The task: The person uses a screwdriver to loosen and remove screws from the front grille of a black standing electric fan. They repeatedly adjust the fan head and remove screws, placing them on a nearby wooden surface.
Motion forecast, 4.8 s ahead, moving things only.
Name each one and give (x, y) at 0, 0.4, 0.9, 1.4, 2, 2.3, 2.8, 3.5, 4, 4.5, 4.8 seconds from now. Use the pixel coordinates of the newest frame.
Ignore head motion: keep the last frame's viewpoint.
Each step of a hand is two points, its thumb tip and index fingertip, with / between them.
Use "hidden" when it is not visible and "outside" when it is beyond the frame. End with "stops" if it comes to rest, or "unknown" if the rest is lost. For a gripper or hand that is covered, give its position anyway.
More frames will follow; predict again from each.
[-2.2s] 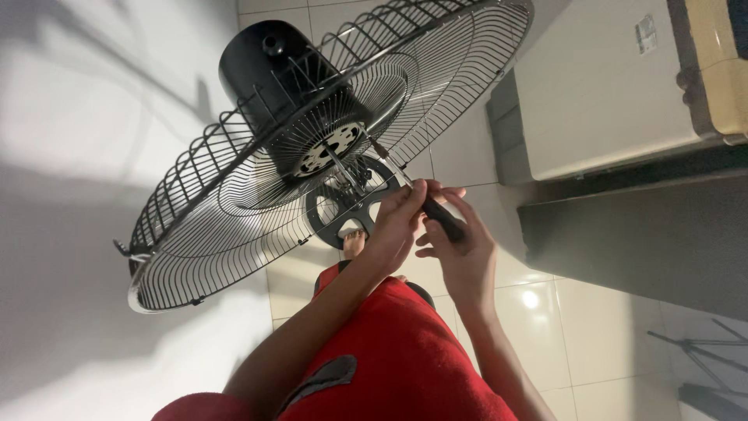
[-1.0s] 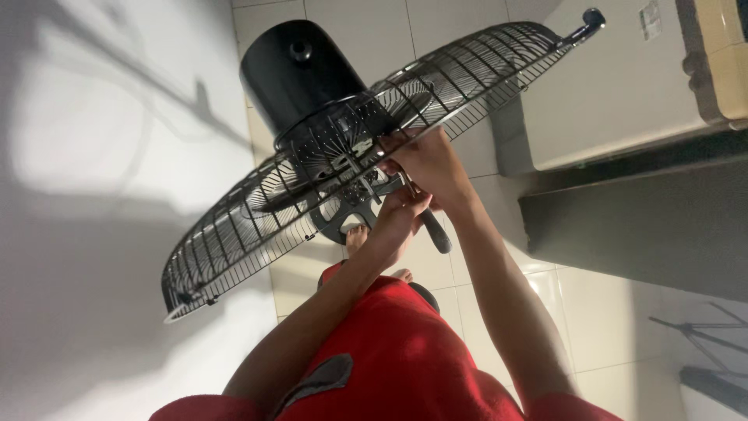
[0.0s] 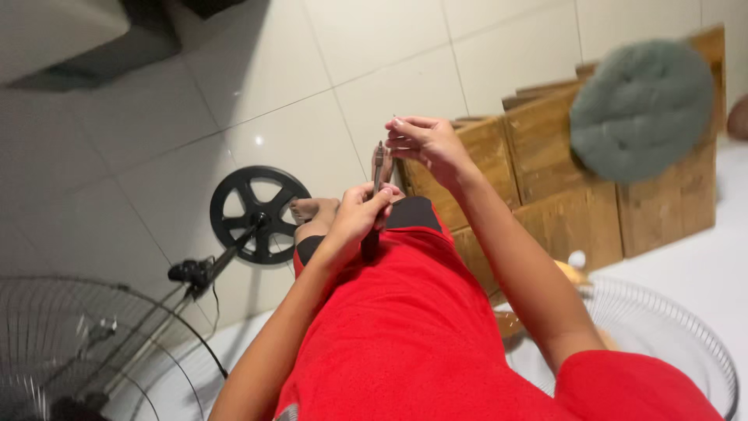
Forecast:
black-handled screwdriver: (375, 201) (421, 179) (422, 176) (460, 168) (220, 62) (22, 1) outside outside outside outside outside
black standing fan with wire grille: (70, 386) (70, 386) (70, 386) (70, 386) (70, 386) (70, 386) (70, 386) outside outside outside outside
small metal screw: (394, 118) (497, 202) (471, 207) (526, 197) hidden hidden hidden hidden hidden hidden hidden
left hand: (388, 192)/(395, 197) (429, 183)/(425, 191) (430, 180)/(423, 184) (472, 165)/(462, 183) (186, 28)/(257, 62) outside/(5, 17) outside outside outside outside outside
right hand: (401, 126)/(393, 131) (490, 203)/(488, 203) (464, 212)/(464, 210) (478, 184)/(475, 179) (223, 78)/(231, 87) (11, 14)/(63, 49) outside outside outside outside outside

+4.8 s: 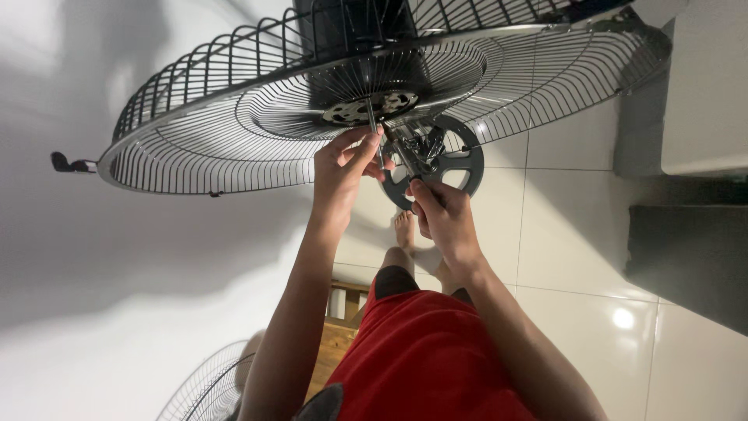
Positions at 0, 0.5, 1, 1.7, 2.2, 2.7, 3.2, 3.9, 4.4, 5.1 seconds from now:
black-handled screwdriver: (414, 174) (409, 174) (406, 174) (399, 185) (392, 180) (385, 193) (385, 182) (377, 185) (377, 189) (382, 192)
black standing fan with wire grille: (367, 94) (369, 94) (364, 94) (368, 93) (342, 78) (308, 86) (313, 84) (361, 91) (334, 88) (340, 97)
left hand: (375, 134)/(382, 131) (375, 133)/(384, 131) (373, 134)/(382, 134) (384, 141)/(395, 145) (387, 136)/(392, 147) (380, 136)/(385, 144) (381, 137)/(391, 142) (380, 134)/(396, 138) (347, 139)/(351, 125) (360, 136)/(350, 133)
right hand: (417, 185)/(407, 197) (415, 184)/(404, 197) (412, 182)/(400, 198) (406, 191)/(390, 197) (405, 182)/(384, 183) (392, 189)/(383, 192) (377, 185)/(380, 181) (394, 186)/(376, 172) (390, 196)/(368, 192) (389, 198)/(369, 201)

